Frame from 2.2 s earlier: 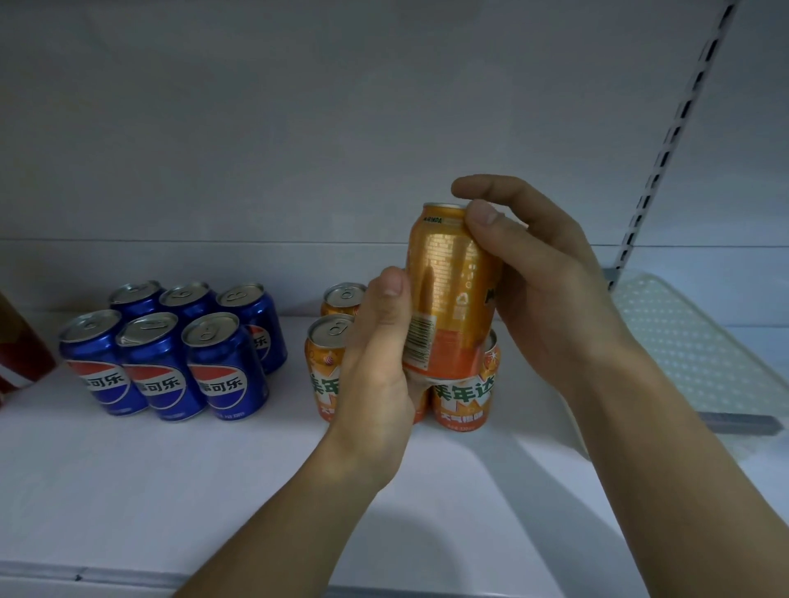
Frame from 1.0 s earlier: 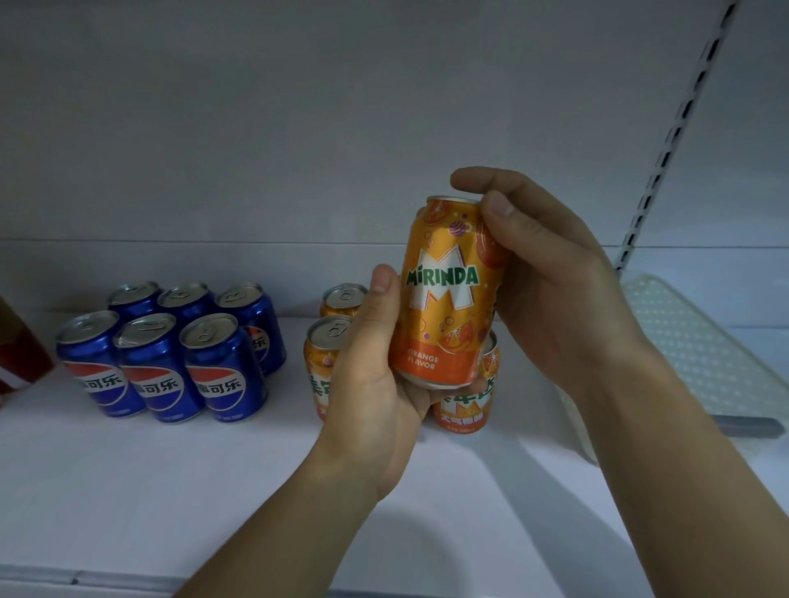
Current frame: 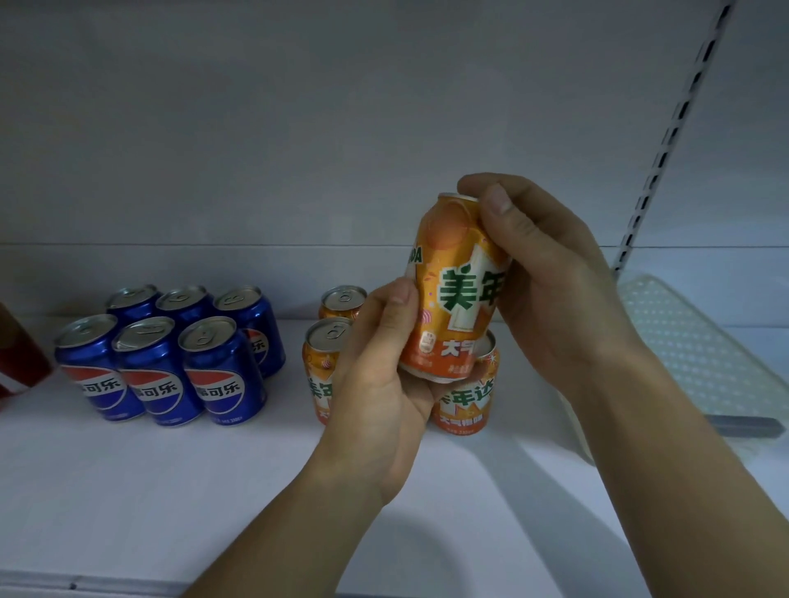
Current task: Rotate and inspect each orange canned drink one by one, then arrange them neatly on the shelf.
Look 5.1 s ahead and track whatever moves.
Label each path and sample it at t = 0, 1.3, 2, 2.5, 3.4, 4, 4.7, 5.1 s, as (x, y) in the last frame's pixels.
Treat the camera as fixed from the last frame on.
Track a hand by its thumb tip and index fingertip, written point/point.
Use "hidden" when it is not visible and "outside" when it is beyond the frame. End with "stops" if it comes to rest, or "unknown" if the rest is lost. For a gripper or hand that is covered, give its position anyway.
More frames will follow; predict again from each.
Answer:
orange Mirinda can with dented base: (454, 289) (411, 255) (433, 243) (419, 270) (446, 274) (671, 286) (591, 325) (597, 323)
left hand: (409, 278)/(432, 277) (344, 269)/(390, 259) (414, 291)/(387, 228) (466, 310)/(371, 204) (459, 298)/(376, 235) (590, 358)/(597, 305) (605, 368)/(596, 330) (611, 360)/(599, 327)
right hand: (487, 201)/(459, 195) (392, 319)/(412, 167) (481, 258)/(473, 163) (487, 260)/(438, 236) (441, 335)/(444, 222) (667, 342)/(654, 238) (598, 350)/(571, 292) (602, 349)/(578, 284)

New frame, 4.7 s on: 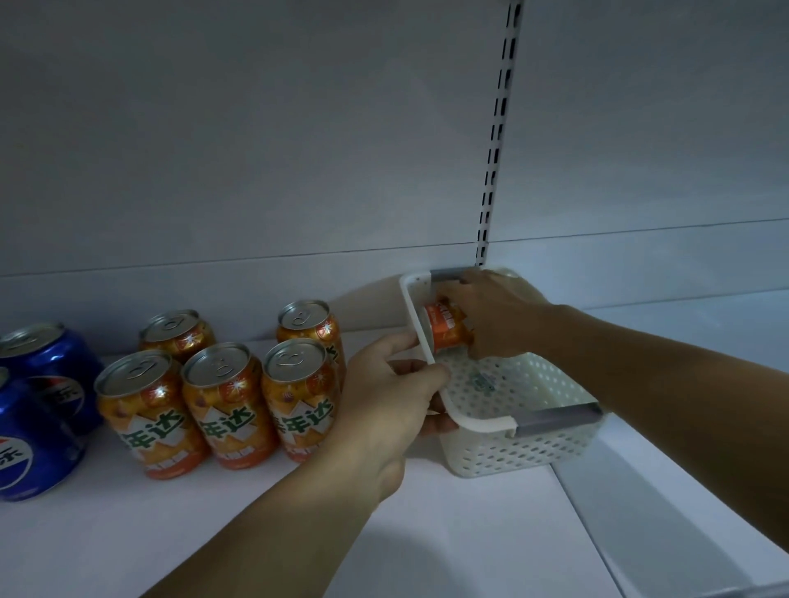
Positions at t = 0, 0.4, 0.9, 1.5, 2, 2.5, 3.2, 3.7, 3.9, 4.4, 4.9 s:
orange Mirinda can: (152, 414) (152, 414) (152, 414) (167, 415) (126, 319) (252, 296) (300, 298) (289, 291) (286, 289) (272, 291) (266, 295)
left hand: (444, 371)/(437, 332) (447, 362)/(439, 328) (218, 312)/(230, 267) outside (131, 427)/(128, 350) (266, 389)/(252, 342) (299, 409)/(280, 332) (283, 387)/(266, 325) (256, 356)/(242, 302) (202, 339)/(232, 295) (172, 343)/(207, 287)
right hand: (464, 348)/(436, 291) (466, 346)/(442, 282) (278, 331)/(270, 267) (75, 397)/(107, 349) outside (162, 214)/(170, 210) (265, 189)/(232, 181) (252, 194)/(219, 166) (223, 205)/(227, 169) (223, 205)/(212, 186) (217, 198)/(206, 202)

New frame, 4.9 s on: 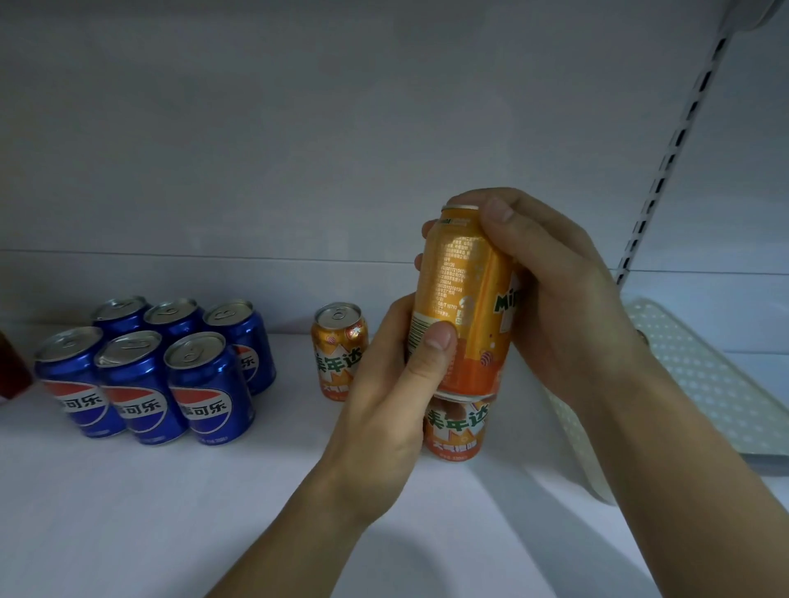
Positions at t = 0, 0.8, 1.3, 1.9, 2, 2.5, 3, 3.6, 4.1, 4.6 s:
orange Mirinda can: (465, 303) (458, 312) (438, 310) (448, 282) (445, 276) (421, 271) (403, 279) (311, 342) (323, 374) (334, 388)
left hand: (452, 339)/(467, 294) (427, 317)/(449, 300) (403, 314)/(436, 292) (470, 344)/(404, 265) (481, 375)/(396, 257) (425, 323)/(356, 244) (411, 366)/(375, 270) (342, 404)/(291, 331) (342, 417)/(302, 372) (352, 431)/(317, 392)
right hand: (481, 219)/(450, 219) (466, 228)/(454, 217) (459, 227)/(435, 222) (484, 195)/(469, 226) (501, 196)/(479, 232) (468, 207)/(440, 232) (369, 329)/(399, 181) (263, 327)/(269, 300) (300, 364)/(294, 322) (316, 377)/(297, 346)

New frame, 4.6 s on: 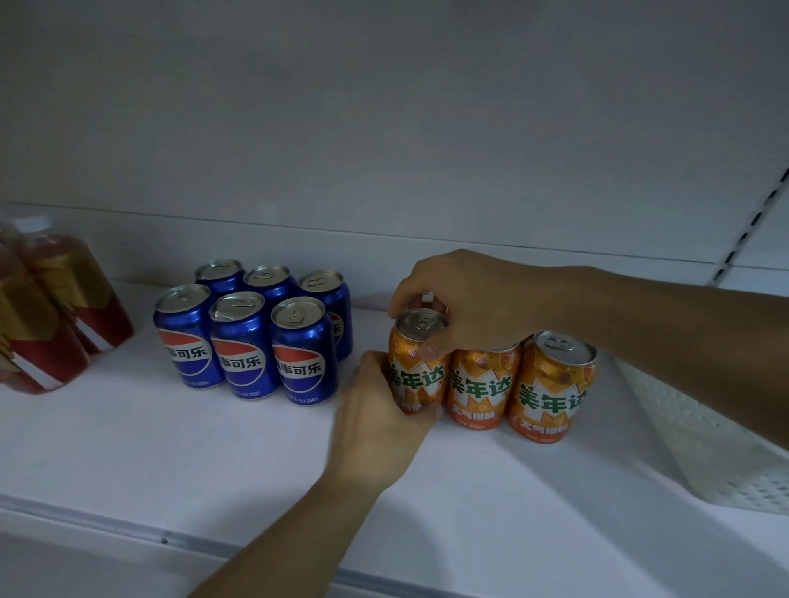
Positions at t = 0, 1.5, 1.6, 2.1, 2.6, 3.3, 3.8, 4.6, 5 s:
orange Mirinda can: hidden (478, 221) (499, 269) (569, 333) (587, 330) (606, 321) (609, 322) (614, 307) (594, 303)
left hand: (439, 403)/(405, 363) (509, 299)/(420, 219) (560, 328)/(467, 237) (614, 432)/(565, 321) (648, 428)/(569, 325) (684, 390)/(585, 308) (662, 383)/(606, 320) (694, 403)/(580, 308) (684, 396)/(582, 305)
right hand: (412, 348)/(391, 316) (451, 133)/(436, 145) (451, 182)/(440, 185) (539, 224)/(543, 257) (582, 230)/(570, 228) (601, 234)/(584, 204) (627, 223)/(568, 195) (628, 207)/(592, 199) (615, 226)/(574, 203)

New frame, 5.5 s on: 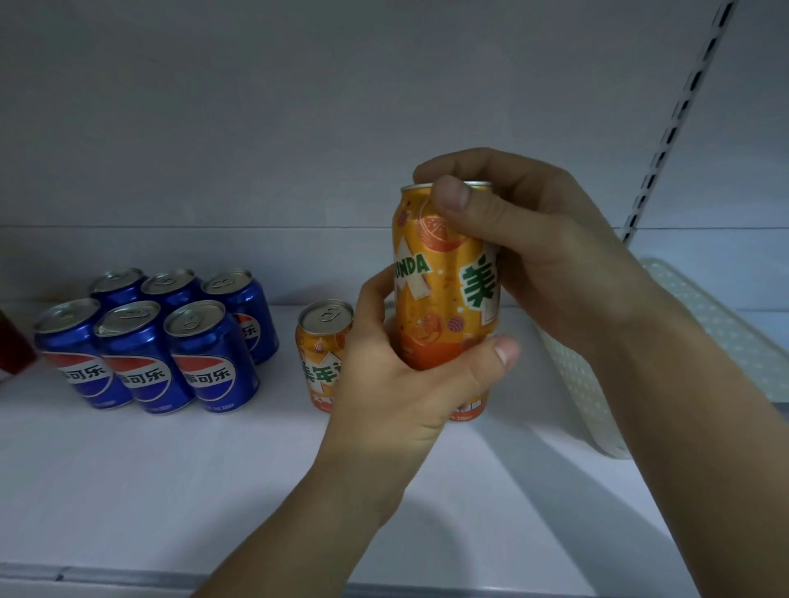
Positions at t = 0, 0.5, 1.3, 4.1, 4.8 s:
orange Mirinda can: (446, 276) (456, 271) (431, 260) hidden (334, 291)
left hand: (517, 356)/(441, 273) (488, 335)/(437, 275) (485, 330)/(418, 245) unknown
right hand: (439, 202)/(421, 190) (454, 185)/(437, 177) (429, 229)/(418, 153) unknown

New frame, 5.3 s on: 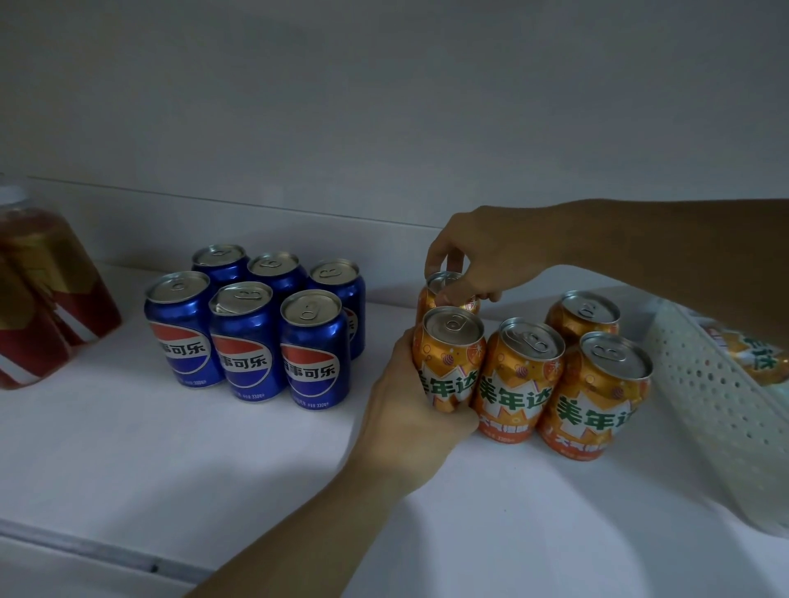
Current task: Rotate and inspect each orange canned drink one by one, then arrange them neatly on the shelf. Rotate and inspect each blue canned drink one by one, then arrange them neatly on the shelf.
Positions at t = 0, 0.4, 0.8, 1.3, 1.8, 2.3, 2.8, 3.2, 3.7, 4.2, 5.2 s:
blue Pepsi can: (314, 350) (314, 350) (314, 350) (318, 348) (319, 318) (429, 275) (627, 299) (639, 276) (640, 265) (633, 271) (649, 275)
left hand: (471, 419)/(453, 344) (469, 419)/(450, 341) (464, 409)/(436, 326) (398, 442)/(385, 372) (338, 411)/(299, 347) (488, 378)/(436, 280) (690, 450)/(645, 314) (718, 390)/(642, 286) (718, 373)/(622, 265) (715, 394)/(661, 293) (774, 369)/(641, 266)
right hand: (430, 292)/(424, 276) (429, 295)/(427, 279) (412, 272)/(409, 257) (288, 331)/(325, 292) (272, 266)/(308, 249) (423, 181)/(390, 156) (676, 186)/(608, 183) (711, 189)/(651, 136) (706, 180)/(652, 147) (695, 183)/(635, 156) (720, 175)/(637, 151)

